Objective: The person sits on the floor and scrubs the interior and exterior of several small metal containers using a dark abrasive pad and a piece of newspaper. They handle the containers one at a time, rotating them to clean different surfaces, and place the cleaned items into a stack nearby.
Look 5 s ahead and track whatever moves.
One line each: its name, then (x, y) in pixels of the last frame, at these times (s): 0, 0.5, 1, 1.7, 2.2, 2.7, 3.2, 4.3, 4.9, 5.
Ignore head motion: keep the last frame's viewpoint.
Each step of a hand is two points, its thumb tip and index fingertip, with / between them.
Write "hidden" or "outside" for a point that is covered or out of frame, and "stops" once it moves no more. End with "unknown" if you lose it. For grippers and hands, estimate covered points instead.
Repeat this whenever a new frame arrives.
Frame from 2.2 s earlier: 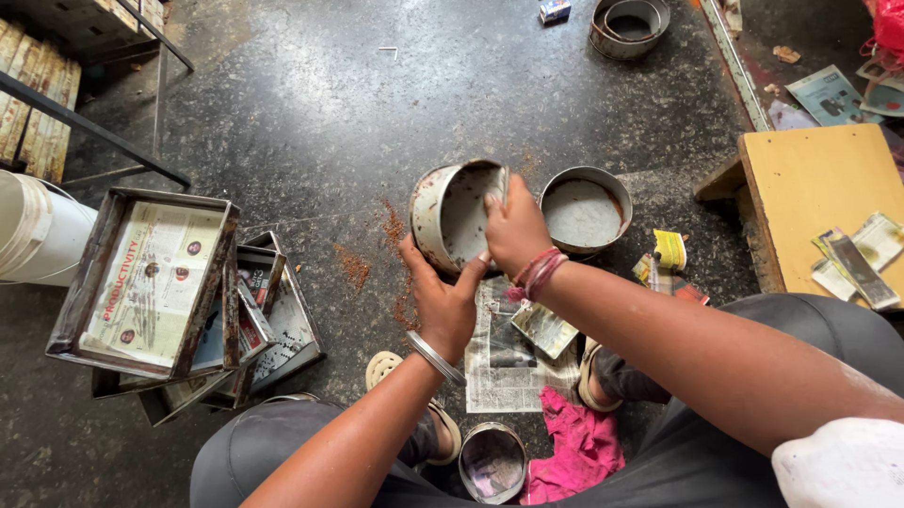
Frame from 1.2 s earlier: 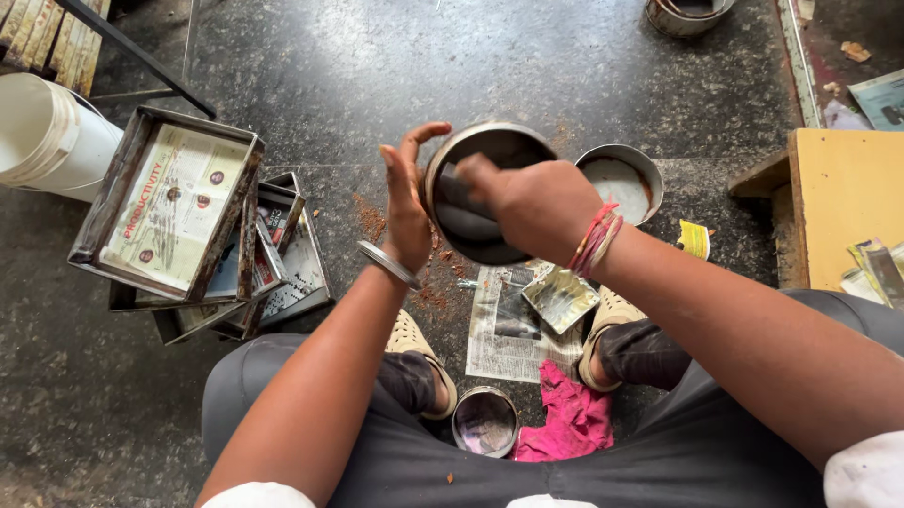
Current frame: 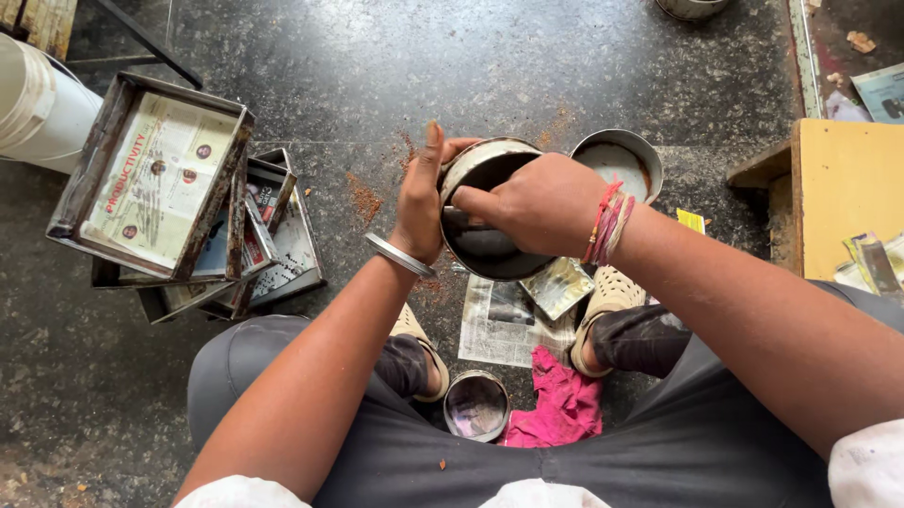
round metal baking tin: (500, 209) (505, 171) (506, 176) (514, 171) (476, 169) (463, 222) (427, 118) (458, 95) (451, 111) (451, 112)
flat metal scraper: (459, 216) (480, 144) (474, 158) (496, 159) (505, 158) (497, 189) (567, 106) (498, 310) stops
greasy folded newspaper piece: (557, 286) (557, 286) (557, 286) (557, 286) (557, 286) (557, 286) (557, 286) (538, 272) (531, 269) (519, 269)
left hand: (420, 126)/(483, 143) (436, 137)/(467, 139) (440, 124)/(474, 148) (431, 142)/(473, 124) (477, 186)/(431, 85) (483, 175)/(452, 159) (445, 130)/(490, 89) (476, 129)/(440, 81) (481, 134)/(412, 22) (481, 137)/(415, 22)
right hand: (492, 207)/(472, 191) (487, 151)/(495, 127) (480, 180)/(484, 159) (489, 179)/(490, 163) (511, 132)/(517, 113) (529, 188)/(531, 180) (588, 61)/(581, 68) (555, 300)/(552, 297) (537, 309)/(529, 304) (534, 305)/(527, 299)

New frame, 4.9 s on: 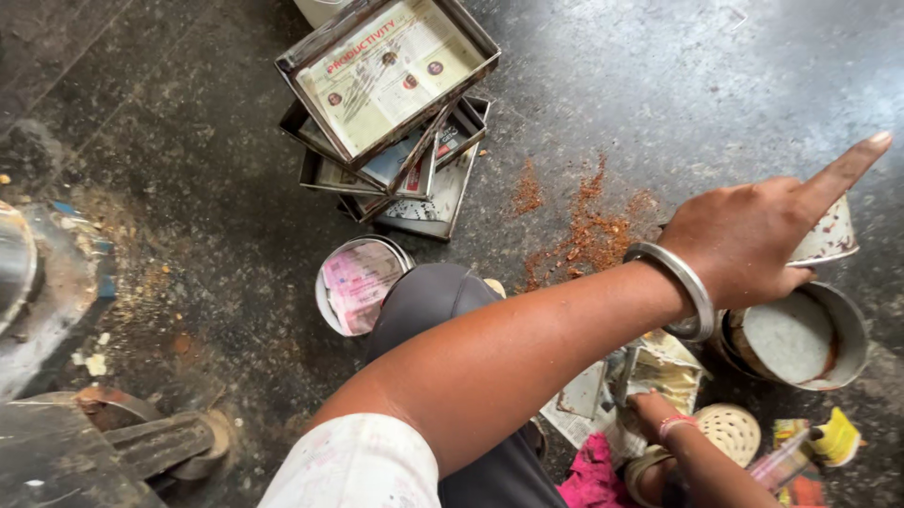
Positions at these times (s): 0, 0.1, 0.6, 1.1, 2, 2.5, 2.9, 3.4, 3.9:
round metal baking tin: (808, 229) (803, 228) (804, 229) (779, 302) (787, 296) (758, 309) (781, 290) (810, 310) (818, 305)
greasy folded newspaper piece: (661, 381) (651, 373) (701, 405) stops
left hand: (806, 265)/(873, 135) (803, 267)/(867, 136) (844, 244)/(811, 135) (806, 265)/(787, 234) (812, 270)/(788, 225) (803, 277)/(790, 238) (808, 269)/(806, 215) (802, 314)/(863, 251) (812, 317)/(866, 243)
right hand: (625, 413)/(620, 402) (626, 408)/(621, 396) outside (818, 350)/(805, 311) (761, 351)/(747, 311) (745, 354)/(728, 317) (764, 345)/(735, 299) (714, 358)/(724, 341) (706, 358)/(703, 320)

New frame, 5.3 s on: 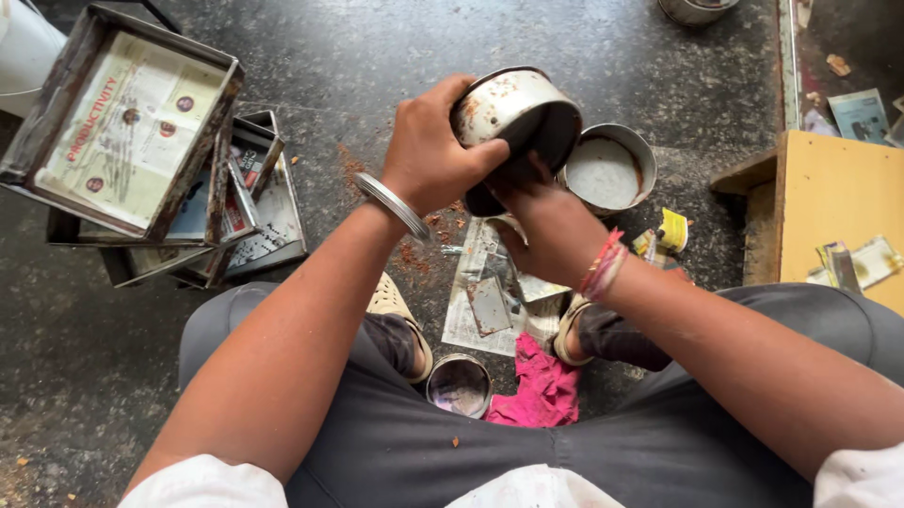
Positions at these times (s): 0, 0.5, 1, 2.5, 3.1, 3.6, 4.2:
round metal baking tin: (516, 137) (490, 137) (488, 147) (501, 128) (499, 124) (488, 138) (452, 96)
left hand: (494, 147)/(474, 98) (490, 157)/(471, 102) (506, 134)/(456, 67) (492, 138)/(475, 76) (486, 127)/(475, 66) (477, 144)/(475, 83) (455, 100)/(428, 63)
right hand: (497, 240)/(484, 211) (494, 231)/(471, 191) (491, 237)/(465, 216) (505, 202)/(491, 177) (513, 198)/(498, 154) (507, 219)/(492, 184) (535, 239)/(534, 236)

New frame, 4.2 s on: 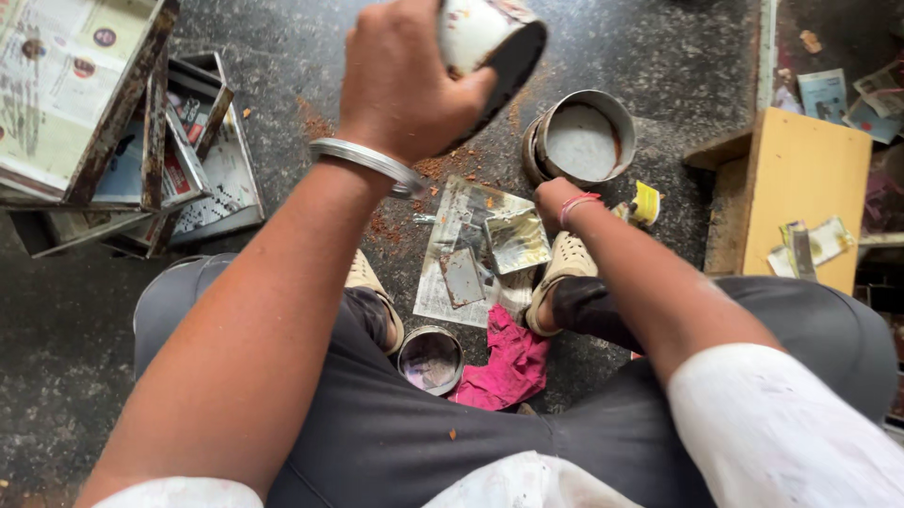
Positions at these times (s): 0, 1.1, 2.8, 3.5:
round metal baking tin: (480, 59) (469, 42) (555, 113) (648, 91)
greasy folded newspaper piece: (517, 241) (512, 248) (698, 223) (698, 223)
left hand: (483, 65)/(455, 17) (483, 74)/outside (557, 82)/(545, 65) (645, 77)/(624, 79)
right hand: (541, 216)/(540, 214) (493, 218)/(503, 199) (634, 332)/(660, 322) (665, 324)/(680, 319)

